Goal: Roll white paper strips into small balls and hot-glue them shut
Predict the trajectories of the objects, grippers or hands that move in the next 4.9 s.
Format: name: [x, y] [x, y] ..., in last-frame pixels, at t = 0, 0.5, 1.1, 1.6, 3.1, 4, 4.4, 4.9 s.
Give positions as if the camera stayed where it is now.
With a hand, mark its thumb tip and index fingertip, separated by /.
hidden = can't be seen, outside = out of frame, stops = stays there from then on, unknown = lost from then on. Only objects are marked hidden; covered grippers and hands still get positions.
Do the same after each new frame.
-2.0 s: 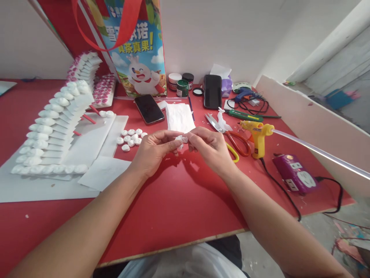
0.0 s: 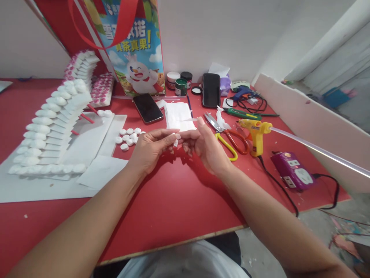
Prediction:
left hand: [182, 135]/[179, 131] [177, 133]/[173, 131] [179, 134]/[173, 135] [175, 131]/[169, 130] [179, 135]/[173, 133] [187, 143]/[185, 135] [184, 140]/[183, 131] [182, 140]/[181, 130]
right hand: [198, 115]/[175, 141] [201, 113]/[177, 138] [183, 137]/[175, 151] [191, 125]/[187, 132] [209, 127]/[208, 129] [184, 140]/[184, 143] [195, 131]/[194, 129] [202, 122]/[204, 126]

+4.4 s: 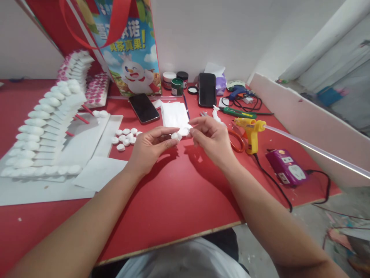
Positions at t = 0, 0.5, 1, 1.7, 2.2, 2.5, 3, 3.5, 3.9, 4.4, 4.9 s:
yellow hot glue gun: [251, 130] [251, 130] [251, 130] [251, 130] [270, 127] [228, 149] [214, 149] [213, 151] [214, 151] [247, 135] [263, 128]
left hand: [180, 139]/[179, 130] [178, 139]/[177, 129] [179, 139]/[178, 131] [180, 139]/[176, 134] [179, 138]/[173, 132] [180, 141]/[175, 134] [182, 142]/[177, 137] stops
right hand: [191, 130]/[189, 128] [198, 121]/[200, 125] [200, 118]/[207, 135] [248, 147]/[256, 149] [252, 133]/[252, 135] [217, 156]/[225, 172] [204, 158]/[217, 175] [205, 159]/[220, 174] [204, 160]/[220, 175] [234, 140]/[242, 154] [246, 129]/[249, 139]

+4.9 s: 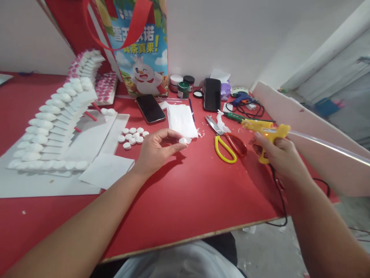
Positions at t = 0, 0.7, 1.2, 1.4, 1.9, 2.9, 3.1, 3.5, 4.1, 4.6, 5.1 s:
small white paper ball: [184, 141] [185, 143] [185, 143] [185, 142] [185, 143] [184, 140] [183, 140] [179, 136] [176, 132] stops
yellow hot glue gun: [267, 134] [222, 153] [225, 152] [223, 153] [225, 153] [258, 136] stops
left hand: [188, 144]/[181, 139] [191, 146]/[184, 142] [190, 146]/[183, 141] [190, 145]/[183, 141] [190, 145]/[183, 141] [189, 143]/[181, 139] [189, 143]/[181, 139] [185, 139]/[177, 134] [180, 133]/[173, 130] [181, 134]/[173, 131] [183, 134]/[173, 133]
right hand: [250, 134]/[252, 145] [212, 161]/[231, 178] [213, 160]/[233, 177] [211, 161]/[231, 177] [212, 160]/[235, 178] [244, 136]/[247, 139] [242, 140]/[250, 145] [224, 159]/[216, 148] [183, 135]/[179, 129] [183, 137]/[177, 132] [184, 140]/[174, 136]

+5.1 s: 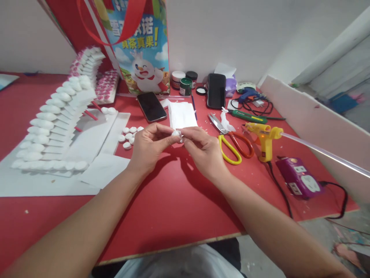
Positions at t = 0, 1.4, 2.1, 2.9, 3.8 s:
right hand: [185, 140]/[175, 136] [186, 143]/[177, 136] [191, 145]/[180, 138] [191, 146]/[175, 140] [191, 141]/[179, 136]

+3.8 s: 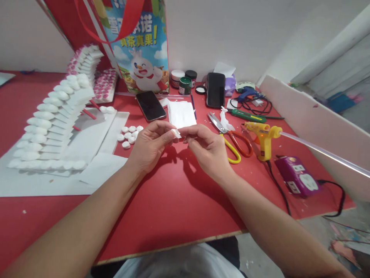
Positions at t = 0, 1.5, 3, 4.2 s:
left hand: [178, 132]/[173, 129] [179, 133]/[171, 129] [185, 141]/[177, 137] [184, 137]/[183, 133]
right hand: [191, 140]/[179, 135] [191, 144]/[174, 136] [192, 128]/[194, 134] [184, 136]/[184, 135]

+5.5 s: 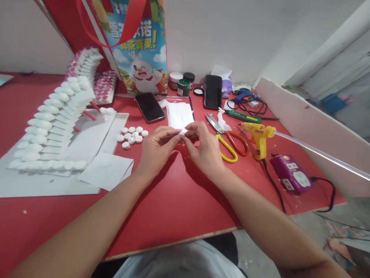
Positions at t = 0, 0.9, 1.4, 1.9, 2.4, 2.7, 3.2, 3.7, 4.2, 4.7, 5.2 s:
small white paper ball: [183, 132] [177, 132] [180, 132] [182, 134] [185, 138] [183, 138] [185, 139] [187, 140] [183, 139] [184, 137] [180, 137]
scissors with yellow and red handles: [224, 135] [224, 135] [224, 137] [217, 146] [206, 160] [203, 158] [204, 159] [212, 158] [232, 150] stops
left hand: [184, 136]/[183, 133] [179, 134]/[177, 129] [179, 136]/[178, 132] [185, 137]/[180, 133] [188, 141]/[183, 136] [189, 143]/[186, 138] [188, 142]/[183, 139] [190, 143]/[184, 137] [187, 140]/[186, 135] [186, 142]/[188, 132] [178, 139]/[185, 129]
right hand: [185, 138]/[186, 132] [223, 141]/[227, 144] [229, 149]/[231, 140] unknown

